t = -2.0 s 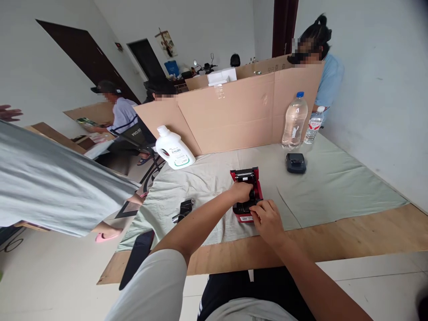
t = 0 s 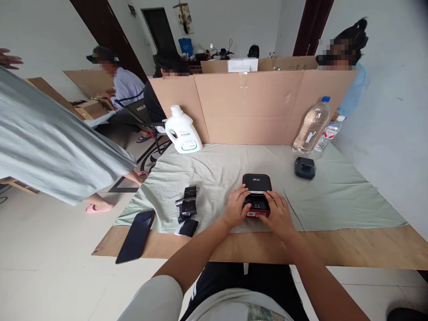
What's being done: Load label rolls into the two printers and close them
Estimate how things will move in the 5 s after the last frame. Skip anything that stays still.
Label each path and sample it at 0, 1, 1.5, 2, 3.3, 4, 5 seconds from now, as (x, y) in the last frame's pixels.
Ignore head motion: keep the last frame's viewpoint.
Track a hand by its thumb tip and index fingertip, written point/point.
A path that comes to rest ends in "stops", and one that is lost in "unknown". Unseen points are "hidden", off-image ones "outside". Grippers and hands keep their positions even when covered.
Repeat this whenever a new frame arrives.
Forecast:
red and black label printer: (257, 194) (226, 169) (202, 165) stops
small dark blue label printer: (305, 168) (305, 168) (305, 168) (303, 165) (254, 206) stops
left hand: (250, 204)/(252, 193) (216, 171)/(213, 163) (193, 165)/(193, 163) (258, 218)/(263, 205) (240, 214)/(244, 203) (244, 204)/(249, 189) (244, 204)/(248, 189)
right hand: (257, 211)/(264, 193) (230, 181)/(234, 166) (210, 180)/(215, 166) (294, 169)/(307, 160) (248, 221)/(255, 204) (249, 222)/(253, 205) (246, 218)/(254, 195)

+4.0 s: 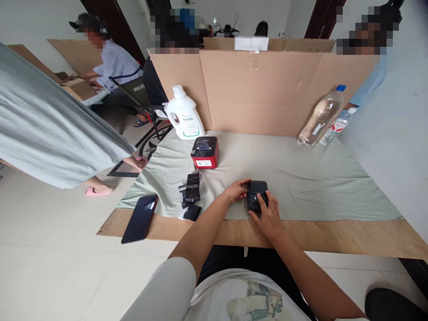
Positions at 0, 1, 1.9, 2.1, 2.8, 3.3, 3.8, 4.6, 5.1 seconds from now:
black label roll: hidden hidden hidden hidden (202, 204) (168, 220) stops
black label roll: (191, 212) (191, 212) (191, 212) (191, 212) (191, 212) (191, 212) (194, 215) (256, 200) (258, 186)
left hand: (248, 193)/(253, 178) (247, 193)/(252, 179) (258, 190)/(260, 189) (261, 190)/(262, 188) (207, 200)/(211, 190) (174, 215)/(179, 205) (188, 218)/(183, 208) (255, 205)/(256, 197) (257, 190)/(258, 184)
right hand: (252, 210)/(257, 194) (249, 206)/(259, 185) (274, 190)/(270, 189) (274, 191)/(270, 190) (274, 191)/(270, 190) (273, 191)/(269, 190) (272, 191)/(270, 190) (259, 206)/(261, 195) (265, 187)/(263, 187)

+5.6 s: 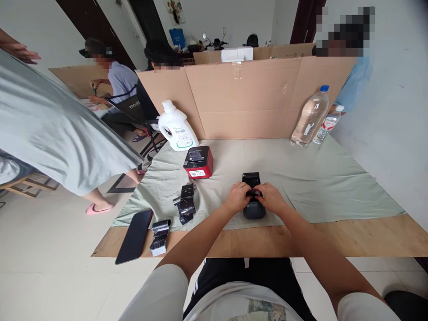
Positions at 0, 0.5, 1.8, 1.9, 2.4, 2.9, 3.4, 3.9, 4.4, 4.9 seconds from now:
small dark blue label printer: (253, 200) (253, 200) (253, 200) (253, 200) (254, 201) (253, 200) (253, 202) (253, 201) (273, 179) (305, 160)
left hand: (249, 196)/(251, 193) (248, 195)/(252, 192) (250, 206)/(254, 203) (246, 194)/(249, 187) (249, 194)/(254, 190) (253, 211)/(256, 200) (252, 212)/(255, 201) (238, 211)/(242, 200) (249, 222)/(247, 205) (250, 226)/(248, 208)
right hand: (258, 195)/(253, 191) (257, 194)/(255, 190) (258, 214)/(255, 206) (258, 214)/(255, 206) (258, 215)/(254, 208) (258, 213)/(253, 206) (258, 213)/(254, 203) (247, 210)/(254, 195) (273, 184)/(280, 172) (299, 166)/(315, 158)

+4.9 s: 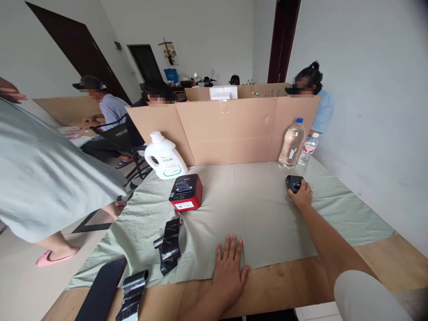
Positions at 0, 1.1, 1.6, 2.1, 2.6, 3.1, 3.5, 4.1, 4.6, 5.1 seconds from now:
red and black label printer: (186, 193) (210, 194) (247, 222) stops
black label roll: hidden hidden hidden hidden hidden (245, 221) (245, 219) (212, 227) (144, 253) (146, 250)
left hand: (246, 267)/(242, 243) (198, 201)/(198, 195) (234, 230)/(231, 220) (232, 227)/(236, 211) (232, 227)/(233, 206) (236, 211)/(241, 206) (245, 218)/(246, 217) (210, 222)/(213, 212) (145, 246)/(152, 231) (175, 231)/(182, 221)

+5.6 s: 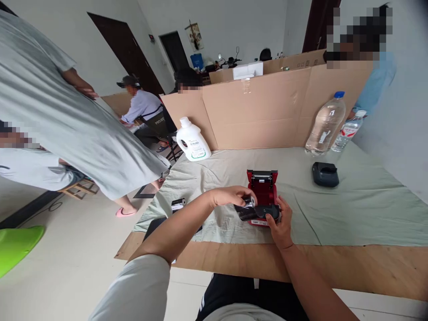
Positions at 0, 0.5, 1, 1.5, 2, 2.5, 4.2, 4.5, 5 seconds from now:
red and black label printer: (262, 201) (263, 198) (263, 198) (263, 198) (262, 201) (263, 201) (211, 174) stops
black label roll: (247, 205) (264, 200) (262, 199) (261, 201) (260, 204) hidden hidden hidden hidden
left hand: (244, 207)/(253, 204) (265, 199)/(270, 193) (261, 198)/(264, 191) (258, 192)/(265, 197) (252, 185)/(254, 174) (252, 206)/(257, 199) (201, 175)/(203, 171) (212, 185)/(203, 178) unknown
right hand: (268, 214)/(275, 200) (269, 219)/(265, 213) (266, 220)/(265, 215) (267, 219)/(266, 211) (260, 221)/(262, 212) (263, 220)/(266, 209) unknown

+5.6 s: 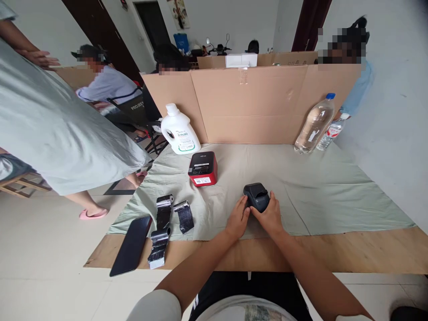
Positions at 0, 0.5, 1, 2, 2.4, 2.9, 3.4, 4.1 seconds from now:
black label roll: hidden hidden hidden hidden (255, 196) (255, 196) (256, 195) (203, 219)
left hand: (248, 208)/(249, 197) (247, 209)/(245, 198) (243, 198)/(242, 188) (244, 198)/(247, 184) (244, 196)/(246, 194) (248, 189)/(249, 181) (256, 197)/(256, 196) (210, 220)/(208, 212)
right hand: (251, 205)/(271, 191) (249, 212)/(262, 197) (256, 205)/(257, 202) (254, 206)/(256, 195) (255, 206)/(259, 193) stops

